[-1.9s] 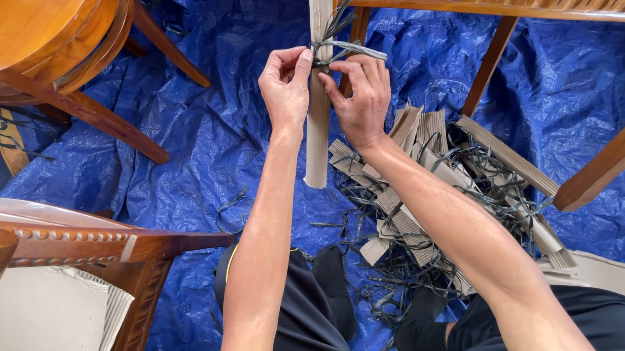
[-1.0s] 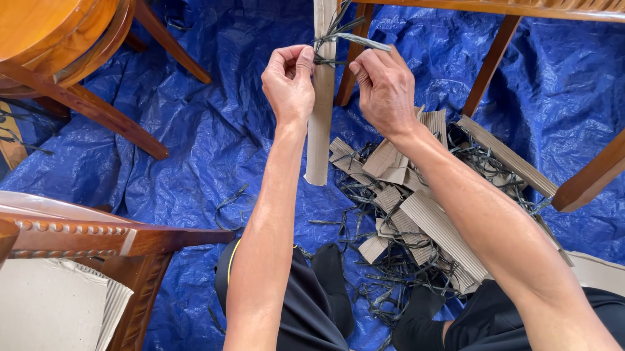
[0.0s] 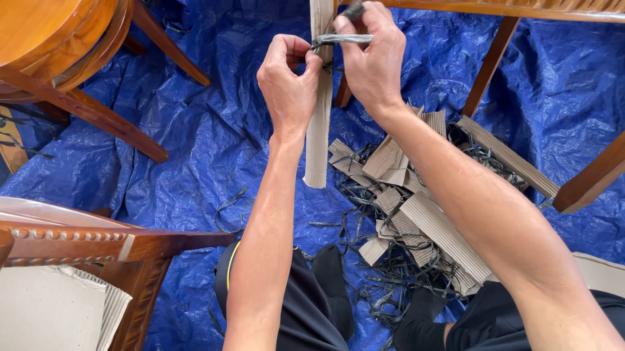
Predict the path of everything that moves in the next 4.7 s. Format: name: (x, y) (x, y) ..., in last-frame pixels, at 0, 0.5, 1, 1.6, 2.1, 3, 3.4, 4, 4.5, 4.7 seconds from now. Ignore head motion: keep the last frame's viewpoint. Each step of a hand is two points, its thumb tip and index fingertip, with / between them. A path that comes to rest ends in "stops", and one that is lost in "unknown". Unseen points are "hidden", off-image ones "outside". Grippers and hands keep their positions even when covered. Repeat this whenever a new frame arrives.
dark grey plastic twine piece: (324, 40) (332, 41) (322, 54) stops
left hand: (311, 50)/(305, 48) (302, 43)/(299, 49) (291, 58)/(284, 42) outside outside (290, 152)/(286, 132) (309, 3)/(315, 8) (349, 12)/outside (318, 27)/(312, 34) (299, 95)/(282, 66)
right hand: (336, 17)/(348, 22) (366, 24)/(360, 45) (395, 125)/(394, 126) outside unknown

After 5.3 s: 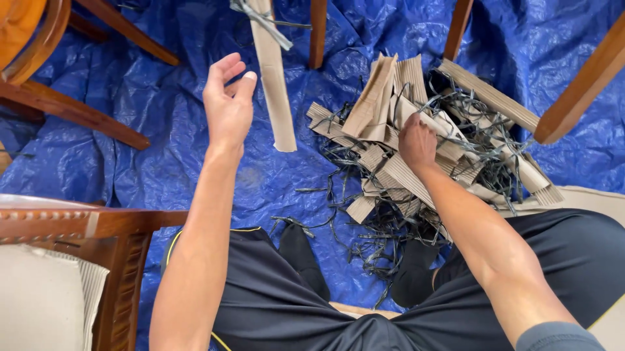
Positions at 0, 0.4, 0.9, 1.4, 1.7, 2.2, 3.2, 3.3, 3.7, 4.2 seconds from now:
dark grey plastic twine piece: (422, 110) (424, 113) (405, 104) (251, 44) (249, 56) (253, 64) (271, 77) (285, 63) (278, 72) (280, 70)
left hand: (250, 77)/(236, 55) (255, 83)/(240, 61) (265, 77)/(239, 55) (259, 71)/(262, 63) (251, 54)/(260, 48) (250, 54)/(248, 51) (278, 71)/(274, 61) (251, 54)/(257, 49) (262, 59)/(259, 62) (267, 52)/(276, 65)
right hand: (401, 130)/(410, 123) (401, 130)/(410, 122) (395, 121)/(401, 118) (291, 67)/(283, 60) (294, 68)/(282, 55) (313, 76)/(300, 63) (281, 74)/(280, 70) (278, 69)/(273, 68) (287, 70)/(272, 56) (274, 71)/(275, 63)

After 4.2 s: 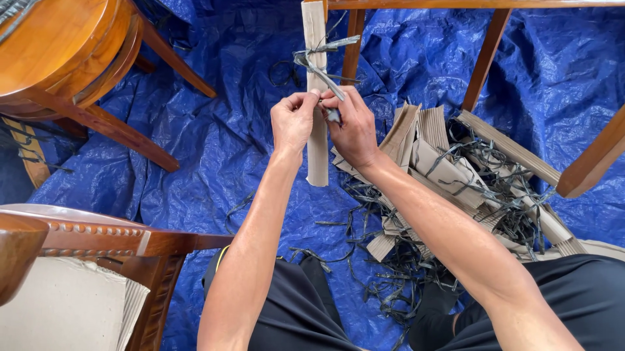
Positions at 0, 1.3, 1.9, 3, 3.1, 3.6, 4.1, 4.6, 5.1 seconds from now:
dark grey plastic twine piece: (326, 105) (317, 95) (312, 100) (306, 97) (309, 93) (312, 101) (315, 100) (316, 102) (313, 93)
left hand: (315, 89)/(320, 100) (294, 85)/(297, 87) (293, 95)/(297, 99) (277, 79)/(278, 61) (274, 87)/(270, 70) (304, 99)/(308, 101) (315, 99)/(311, 95) (317, 85)/(318, 94) (303, 79)/(306, 83)
right hand: (322, 107)/(326, 100) (333, 96)/(333, 95) (324, 99)/(324, 97) (315, 100)/(310, 99) (318, 96)/(310, 97) (319, 90)/(314, 99) (321, 101)/(322, 93) (322, 99)/(327, 95) (370, 104)/(376, 106)

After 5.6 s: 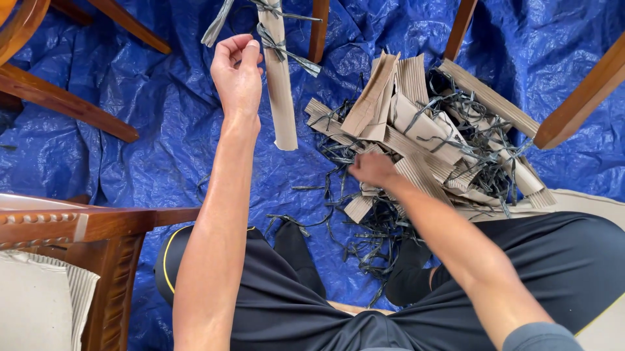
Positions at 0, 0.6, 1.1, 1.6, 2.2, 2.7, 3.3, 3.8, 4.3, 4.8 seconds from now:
dark grey plastic twine piece: (350, 164) (317, 86) (269, 72) (263, 73) (281, 93) (293, 79) (297, 81) (288, 67) (289, 72) (287, 73)
left hand: (254, 40)/(252, 36) (263, 59)/(266, 64) (262, 56)/(273, 49) (247, 57)/(254, 54) (293, 86)/(293, 75) (279, 71)/(280, 72) (291, 61)/(302, 76) (245, 59)/(261, 65) (249, 56)/(267, 62) (269, 63)/(269, 62)
right hand: (351, 165)/(360, 168) (327, 90)/(326, 95) (311, 77)/(308, 76) (315, 98)/(302, 81) (290, 85)/(282, 73) (299, 81)/(288, 71) (299, 86)/(299, 78) (327, 61)/(327, 75) (288, 76)/(304, 69) (301, 76)/(306, 79)

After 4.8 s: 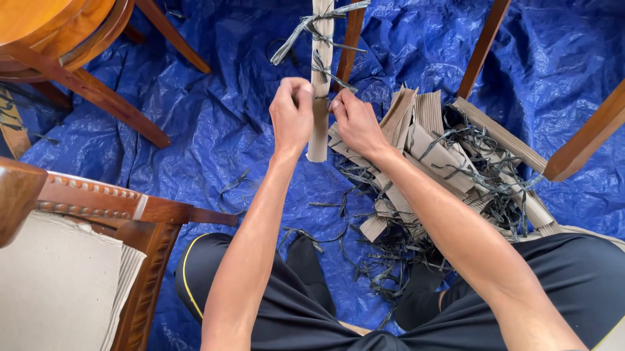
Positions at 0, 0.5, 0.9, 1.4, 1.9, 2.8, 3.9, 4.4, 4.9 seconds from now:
dark grey plastic twine piece: hidden hidden hidden hidden hidden hidden (429, 150) (349, 96) (329, 122)
left hand: (307, 87)/(306, 86) (314, 102)/(316, 95) (318, 95)/(316, 91) (319, 101)/(312, 104) (308, 95)/(316, 88) (322, 89)/(324, 94) (317, 117)/(311, 111) (294, 122)/(296, 105) (292, 116)/(289, 118)
right hand: (334, 101)/(337, 104) (314, 95)/(318, 99) (322, 100)/(323, 94) (320, 97)/(319, 91) (320, 102)/(318, 100) (327, 99)/(332, 95) (418, 151)/(428, 143) (362, 126)/(360, 117) (335, 125)/(331, 127)

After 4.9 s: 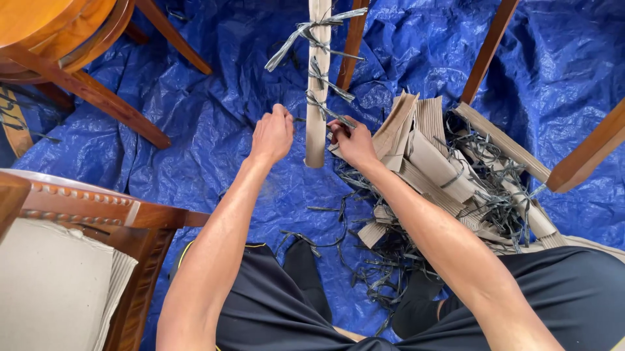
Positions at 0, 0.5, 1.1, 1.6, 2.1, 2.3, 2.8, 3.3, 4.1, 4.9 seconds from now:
dark grey plastic twine piece: (327, 123) (323, 138) (320, 145) (315, 129) (322, 131) (316, 130) (315, 137) (325, 138) (323, 130) (321, 128)
left hand: (290, 116)/(288, 119) (298, 132)/(290, 136) (319, 156)/(309, 161) (343, 148)/(333, 149) (307, 130)/(309, 117) (305, 130)/(303, 128) (299, 136)/(308, 131) (321, 121)/(318, 137) (289, 116)/(305, 124) (291, 116)/(304, 125)
right hand: (334, 125)/(330, 127) (343, 147)/(336, 128) (330, 139)/(327, 131) (319, 148)/(319, 132) (324, 131)/(319, 127) (324, 129)/(319, 129) (318, 137)/(317, 137) (325, 139)/(327, 134) (352, 147)/(342, 157) (335, 134)/(330, 127)

